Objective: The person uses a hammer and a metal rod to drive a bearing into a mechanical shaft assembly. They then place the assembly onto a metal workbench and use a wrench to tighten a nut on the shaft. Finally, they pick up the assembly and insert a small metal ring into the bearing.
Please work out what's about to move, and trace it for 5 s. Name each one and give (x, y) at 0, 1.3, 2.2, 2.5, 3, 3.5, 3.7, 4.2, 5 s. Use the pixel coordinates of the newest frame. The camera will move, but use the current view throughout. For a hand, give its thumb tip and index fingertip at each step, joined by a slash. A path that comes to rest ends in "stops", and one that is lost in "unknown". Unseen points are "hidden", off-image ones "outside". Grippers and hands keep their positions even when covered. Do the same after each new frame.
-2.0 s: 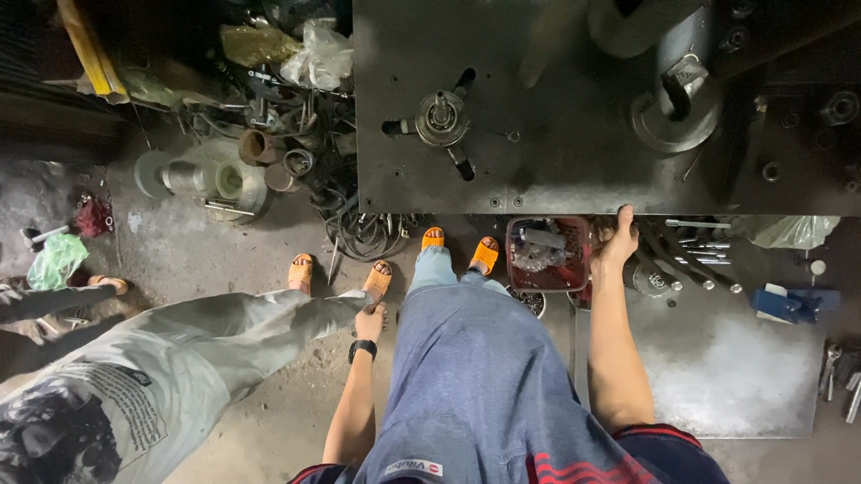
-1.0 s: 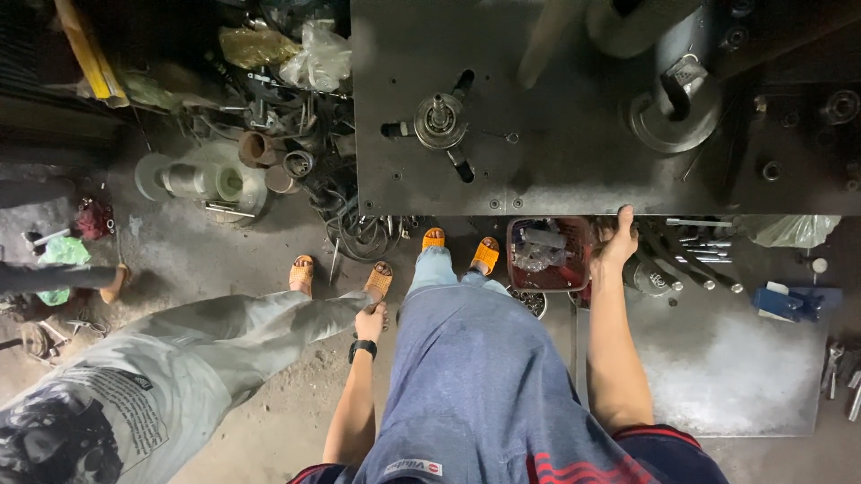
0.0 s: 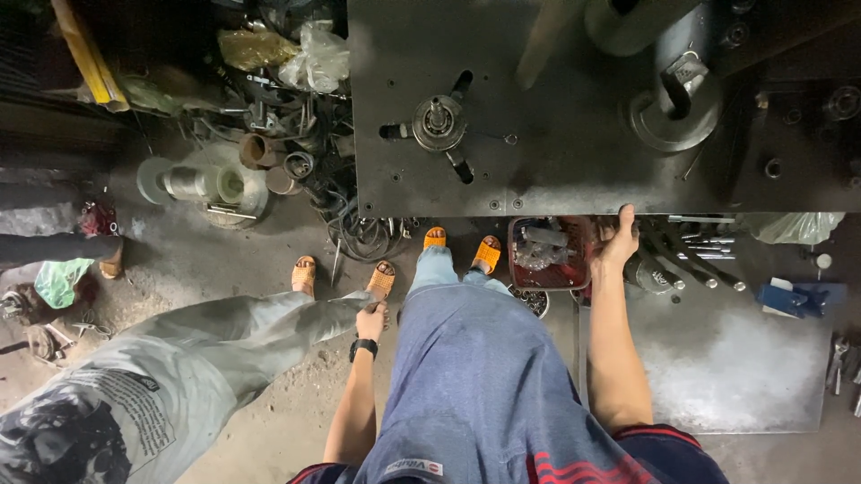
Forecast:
steel crankshaft assembly with connecting rod: (439, 124) (439, 124) (439, 124) (439, 124) (439, 124) (439, 124) (442, 125) (417, 123) (347, 204)
left hand: (385, 304)/(382, 306) (379, 310)/(383, 315) (380, 308)/(380, 311) (363, 297)/(364, 303) (392, 248)/(390, 257) (417, 180)/(393, 148) (455, 135)/(427, 100) (437, 111)/(427, 100) (341, 185)/(336, 178)
right hand: (628, 201)/(634, 222) (654, 259)/(665, 276) (675, 290)/(669, 298) (654, 270)/(667, 270) (675, 239)/(685, 246) (677, 240)/(673, 250) (670, 255)/(673, 257) (660, 231)/(641, 239) (647, 202)/(653, 219)

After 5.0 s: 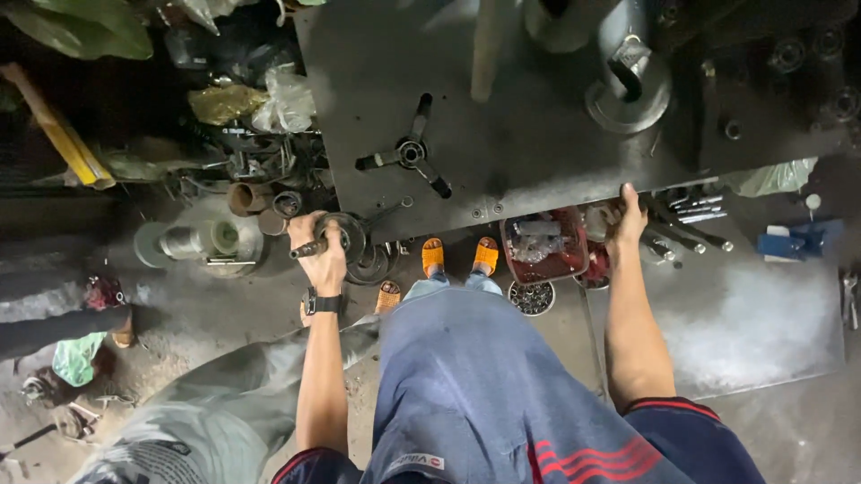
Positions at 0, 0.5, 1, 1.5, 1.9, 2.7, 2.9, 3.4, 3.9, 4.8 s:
steel crankshaft assembly with connecting rod: (339, 239) (337, 240) (335, 241) (337, 241) (344, 239) (335, 238) (338, 237) (333, 239) (359, 200) (385, 141)
steel ball bearing: (412, 153) (412, 153) (412, 153) (412, 153) (412, 153) (434, 143) (527, 148) (556, 155) stops
left hand: (330, 223)/(324, 217) (330, 226)/(324, 219) (328, 226)/(323, 219) (329, 226)/(324, 219) (335, 225)/(328, 217) (330, 224)/(323, 215) (332, 222)/(326, 213) (326, 232)/(312, 216) (312, 238)/(329, 186) (376, 122)/(367, 92)
right hand: (627, 181)/(637, 195) (631, 184)/(639, 195) (632, 184)/(643, 202) (632, 184)/(644, 201) (536, 190)/(546, 186) (422, 139)/(441, 132) (496, 150)/(521, 144) (363, 192)/(393, 194) (250, 225)/(257, 196) (464, 108)/(466, 107)

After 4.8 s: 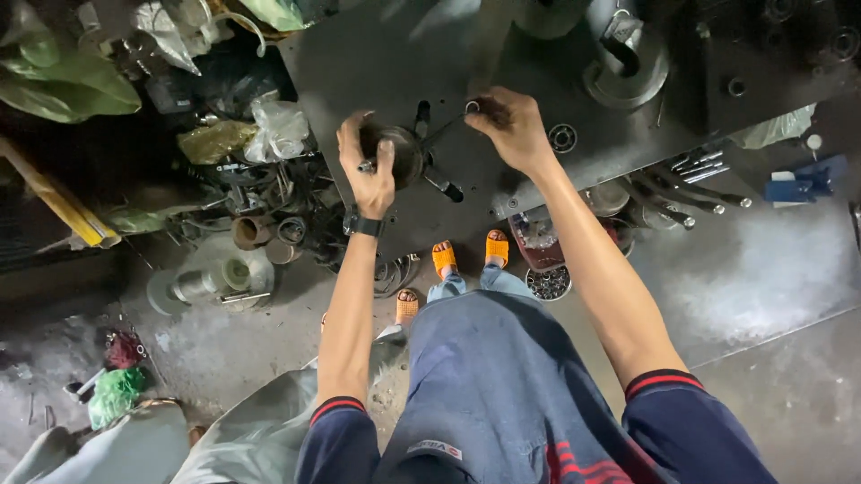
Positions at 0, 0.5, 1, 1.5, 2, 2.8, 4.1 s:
left hand: (383, 139)/(369, 110) (411, 137)/(373, 125) (418, 135)/(378, 127) (413, 130)/(393, 125) (414, 132)/(388, 128) (417, 132)/(385, 131) (400, 334)/(398, 339)
right hand: (468, 110)/(469, 108) (477, 136)/(478, 137) (584, 177)/(584, 171) (628, 159)/(637, 169) (628, 168)/(639, 178) (628, 164)/(635, 175) (606, 172)/(612, 175)

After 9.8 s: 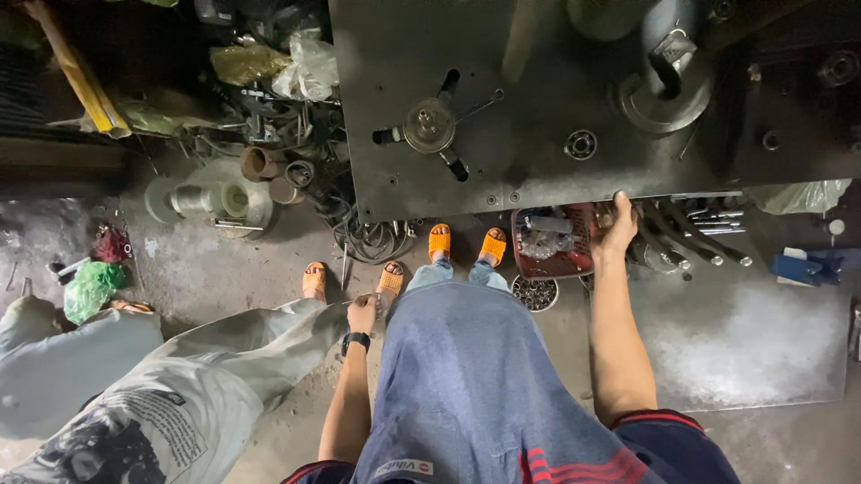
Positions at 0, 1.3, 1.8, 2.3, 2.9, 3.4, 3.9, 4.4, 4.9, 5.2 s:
steel crankshaft assembly with connecting rod: (429, 126) (429, 126) (429, 126) (429, 126) (432, 121) (353, 205) (352, 222) (353, 214) stops
left hand: (375, 296)/(372, 297) (383, 291)/(381, 292) (371, 290)/(369, 290) (411, 169)/(380, 139) (446, 114)/(434, 101) (353, 197)/(348, 175) (350, 204)/(346, 192) (351, 200)/(349, 190) stops
right hand: (617, 193)/(626, 202) (673, 264)/(667, 278) (672, 219)/(673, 222) (679, 215)/(673, 229) (642, 250)/(642, 255) (661, 190)/(664, 208) (650, 191)/(646, 198) (653, 194)/(650, 201) stops

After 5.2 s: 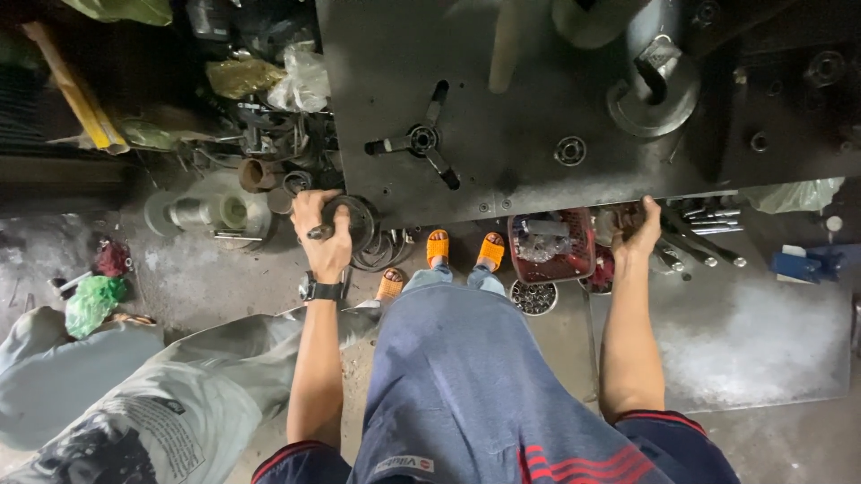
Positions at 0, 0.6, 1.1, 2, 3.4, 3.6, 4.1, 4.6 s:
steel crankshaft assembly with connecting rod: (347, 221) (341, 229) (348, 227) (342, 230) (529, 373) (579, 432) (679, 471) (753, 437)
steel ball bearing: (569, 151) (569, 151) (569, 151) (569, 151) outside outside outside outside
steel ball bearing: (422, 138) (422, 138) (422, 138) (461, 154) outside outside outside outside
left hand: (342, 209)/(340, 198) (342, 211)/(341, 197) (341, 211)/(336, 200) (336, 215)/(332, 201) (553, 368)/(577, 380) (602, 432)/(623, 435) (708, 474)/(721, 463) (755, 435)/(768, 419)
right hand: (646, 197)/(641, 205) (648, 192)/(631, 193) (449, 181)/(453, 159) (456, 144)/(466, 151) outside outside outside outside

